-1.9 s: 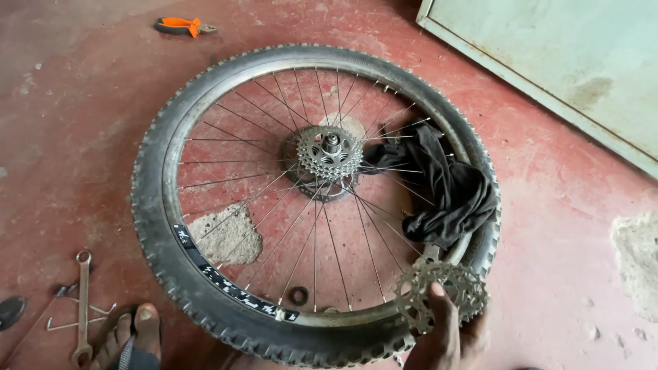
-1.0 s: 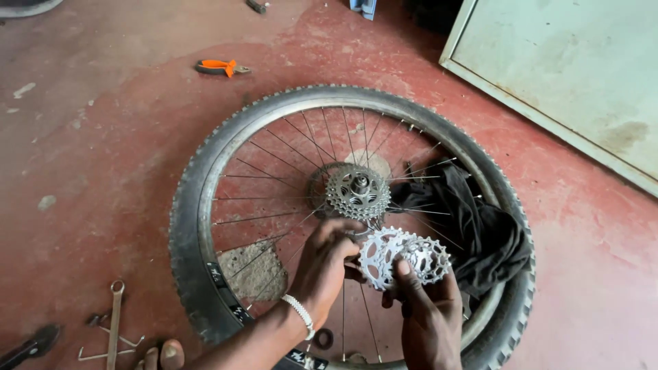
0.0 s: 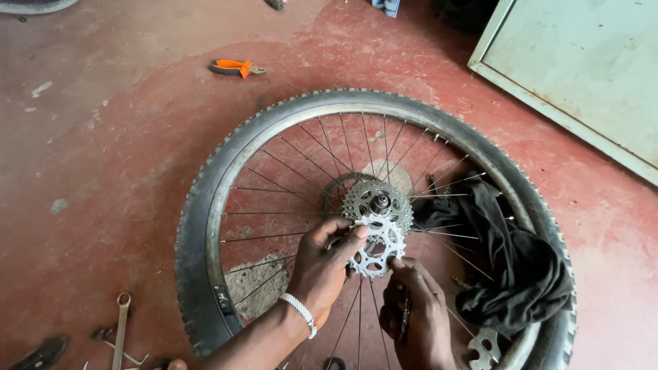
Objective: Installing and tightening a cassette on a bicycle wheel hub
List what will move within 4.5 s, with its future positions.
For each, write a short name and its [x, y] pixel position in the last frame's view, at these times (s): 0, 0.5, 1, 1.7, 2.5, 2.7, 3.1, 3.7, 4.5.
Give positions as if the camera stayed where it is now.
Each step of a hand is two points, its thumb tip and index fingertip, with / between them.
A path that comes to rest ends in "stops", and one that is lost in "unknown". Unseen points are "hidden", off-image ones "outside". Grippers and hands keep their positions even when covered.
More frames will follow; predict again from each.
large silver sprocket: [374, 247] [376, 240] [382, 235] [385, 233] [381, 198] stops
bunch of small sprockets: [404, 311] [405, 315] [407, 315] [408, 311] hidden hidden hidden hidden [417, 247]
left hand: [365, 230]/[359, 236] [364, 220]/[371, 220] [362, 219]/[369, 211] [369, 221]/[369, 205] [362, 194]/[360, 184] [363, 191]/[363, 183] [364, 185]/[370, 179] [366, 194]/[361, 186] [364, 196]/[359, 191]
right hand: [406, 261]/[388, 274] [404, 255]/[397, 276] [404, 255]/[395, 260] [407, 253]/[392, 259] [393, 209]/[394, 217] [394, 212]/[394, 219] [390, 219]/[386, 229] [399, 219]/[395, 226] [404, 213]/[402, 222]

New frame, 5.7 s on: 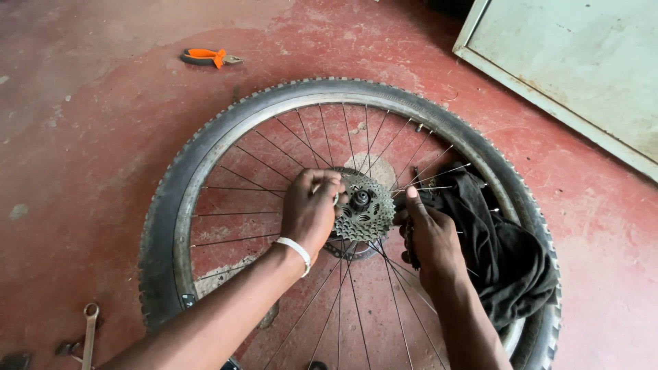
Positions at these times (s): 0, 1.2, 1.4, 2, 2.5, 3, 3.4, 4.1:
medium silver sprocket: hidden hidden hidden hidden hidden hidden [389, 217] [373, 218]
thin metal spacer ring: [335, 198] [372, 212] [367, 198] [363, 198] [362, 198] [362, 199] hidden hidden
left hand: [337, 182]/[337, 179] [370, 201]/[369, 199] [362, 190]/[357, 189] [360, 195]/[358, 189] [350, 197]/[353, 188] [351, 201]/[360, 186] [380, 213]/[376, 215] [359, 206]/[359, 200]
right hand: [406, 191]/[395, 224] [381, 205]/[384, 206] [382, 199]/[383, 205] [380, 211]/[379, 197] [369, 216]/[370, 197] [371, 212]/[374, 198] [390, 206]/[392, 201] [410, 209]/[398, 220]

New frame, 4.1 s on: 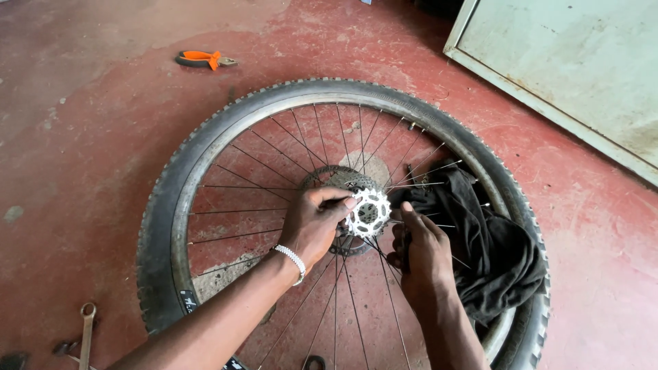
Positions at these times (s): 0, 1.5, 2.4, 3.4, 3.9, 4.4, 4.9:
medium silver sprocket: [367, 213] [361, 205] [355, 196] [357, 196] [357, 195] [357, 199] hidden
left hand: [353, 201]/[353, 196] [344, 198]/[343, 189] [337, 187]/[335, 181] [345, 182]/[356, 172] [345, 189]/[350, 177] [348, 194]/[346, 181] [371, 209]/[373, 203]
right hand: [402, 203]/[391, 215] [374, 214]/[377, 215] [369, 196]/[376, 197] [372, 205]/[372, 206] [371, 198]/[374, 196] [371, 195]/[388, 205] [386, 205]/[390, 193]

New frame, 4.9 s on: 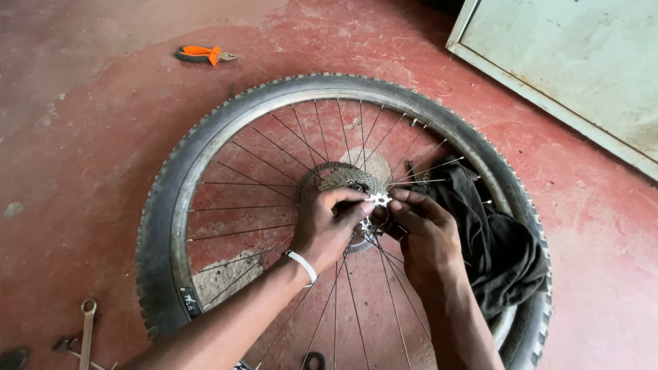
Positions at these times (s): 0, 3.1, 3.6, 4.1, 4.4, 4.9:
bunch of small sprockets: hidden hidden hidden outside [434, 346] [394, 293]
thin metal spacer ring: hidden hidden hidden hidden [401, 334] [372, 287]

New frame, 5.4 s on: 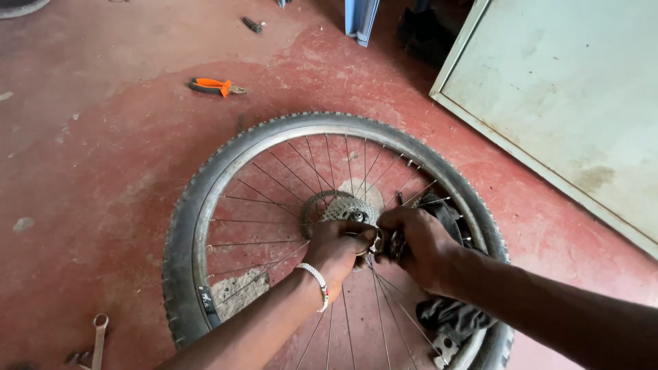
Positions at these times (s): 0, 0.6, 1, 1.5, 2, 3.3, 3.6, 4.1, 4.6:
bunch of small sprockets: [394, 243] [395, 239] [397, 237] hidden hidden hidden hidden hidden [392, 222]
thin metal spacer ring: [368, 242] [353, 215] [369, 212] [367, 205] hidden [353, 217] [355, 216] [356, 216] [358, 212]
left hand: [372, 234]/[373, 228] [350, 200]/[351, 199] [363, 207]/[363, 200] [360, 206]/[358, 199] [338, 204]/[341, 209] [346, 213]/[345, 209] [348, 213]/[349, 208] [345, 211]/[349, 207] [351, 205]/[349, 197]
right hand: [383, 233]/[380, 233] [367, 218]/[366, 217] [383, 216]/[382, 215] [373, 210]/[380, 205] [356, 225]/[362, 219] [358, 215]/[360, 204] [363, 211]/[362, 203] [366, 210]/[365, 207] [368, 198]/[363, 203]

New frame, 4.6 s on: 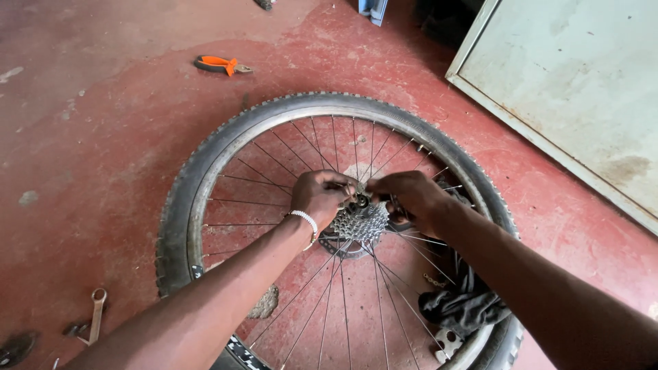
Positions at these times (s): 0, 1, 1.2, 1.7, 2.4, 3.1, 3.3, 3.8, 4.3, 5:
thin metal spacer ring: [361, 198] [361, 205] [361, 204] [359, 203] [358, 202] [358, 206] [357, 205] [350, 208] [351, 220] hidden
left hand: [354, 192]/[353, 183] [353, 204]/[353, 199] [351, 202]/[353, 197] [349, 201]/[354, 197] [352, 205]/[355, 192] [356, 210]/[351, 194] [356, 211]/[351, 193] [350, 202]/[348, 191] [359, 196]/[361, 191] [364, 191]/[362, 191]
right hand: [373, 184]/[367, 189] [370, 199]/[371, 196] [372, 196]/[372, 193] [371, 196]/[370, 192] [369, 197]/[369, 191] [365, 216]/[358, 196] [363, 217]/[357, 195] [363, 208]/[364, 193] [370, 164]/[363, 198] [386, 167]/[384, 189]

